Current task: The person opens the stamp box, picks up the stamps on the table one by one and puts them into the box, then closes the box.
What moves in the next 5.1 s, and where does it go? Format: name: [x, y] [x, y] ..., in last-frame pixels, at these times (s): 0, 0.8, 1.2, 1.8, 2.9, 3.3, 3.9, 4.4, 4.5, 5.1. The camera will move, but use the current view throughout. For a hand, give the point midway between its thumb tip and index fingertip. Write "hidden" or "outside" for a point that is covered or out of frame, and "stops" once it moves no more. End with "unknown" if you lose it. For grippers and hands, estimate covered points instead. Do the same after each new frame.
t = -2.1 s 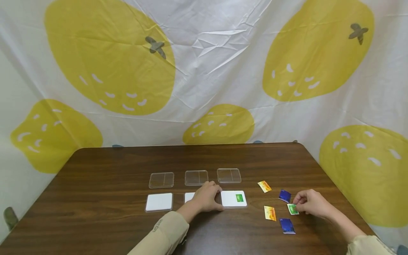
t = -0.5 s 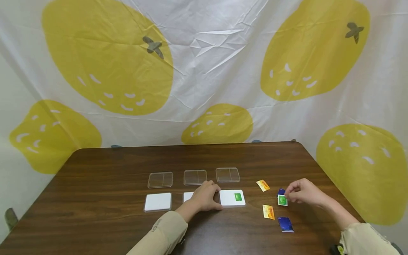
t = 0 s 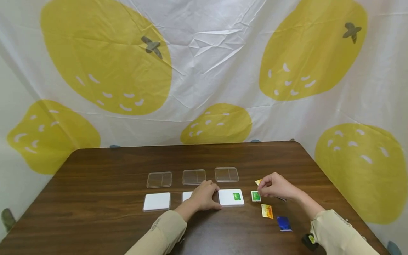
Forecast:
green stamp with white border: [256, 196] [228, 195] stops
left hand: [222, 196] [222, 196] [222, 195] [222, 196] [199, 192] [188, 196] unknown
right hand: [258, 189] [232, 187] [230, 188] [230, 189] [239, 190] [255, 194] [265, 204] stops

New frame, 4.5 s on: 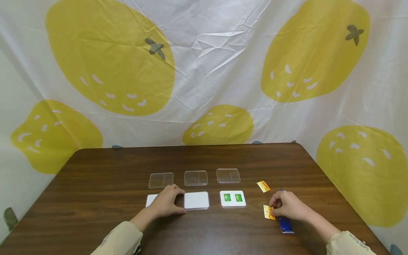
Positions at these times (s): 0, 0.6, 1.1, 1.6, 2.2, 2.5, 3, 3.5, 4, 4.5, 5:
yellow and orange stamp: [269, 212] [269, 211] [269, 211] [266, 209] [242, 204] [223, 201] [206, 200] [203, 199] stops
right hand: [268, 205] [267, 205] [269, 203] [267, 200] [246, 194] [228, 191] [212, 191] [208, 190] [207, 190] [207, 189] [215, 184]

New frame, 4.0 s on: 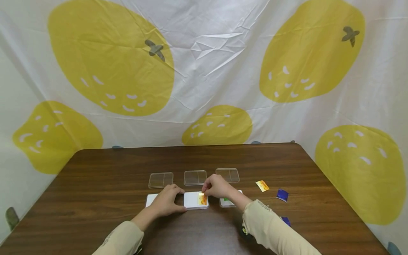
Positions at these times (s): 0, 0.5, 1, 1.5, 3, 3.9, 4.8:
right hand: [207, 190] [206, 189] [215, 184] [243, 180] [259, 180] stops

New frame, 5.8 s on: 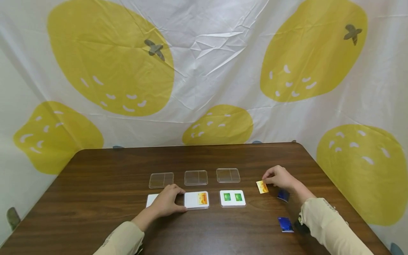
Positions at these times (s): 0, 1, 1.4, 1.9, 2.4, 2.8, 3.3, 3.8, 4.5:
yellow and orange stamp: [262, 187] [249, 182] [228, 187] [208, 194] [193, 199] stops
right hand: [262, 178] [252, 174] [234, 179] [214, 185] [200, 190] [198, 189] stops

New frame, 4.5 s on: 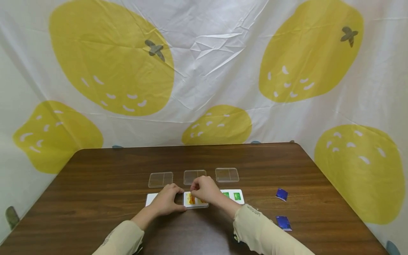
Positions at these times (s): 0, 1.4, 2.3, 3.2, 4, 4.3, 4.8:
left hand: [189, 197] [156, 198] unknown
right hand: [196, 188] [255, 200] [280, 217] [279, 215] stops

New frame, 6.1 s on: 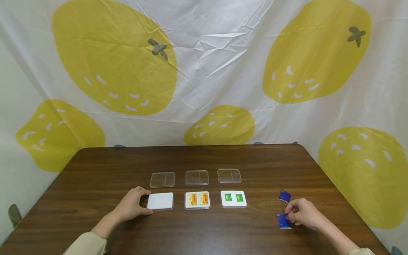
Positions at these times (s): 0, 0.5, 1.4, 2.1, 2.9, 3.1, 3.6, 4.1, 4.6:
dark blue stamp: [283, 220] [280, 217] [256, 197] [220, 189] [189, 193] [181, 195] [169, 197] [166, 198] [165, 199]
right hand: [284, 212] [281, 207] [260, 187] [225, 180] [196, 184] [189, 185] [178, 186] [175, 188] [175, 190]

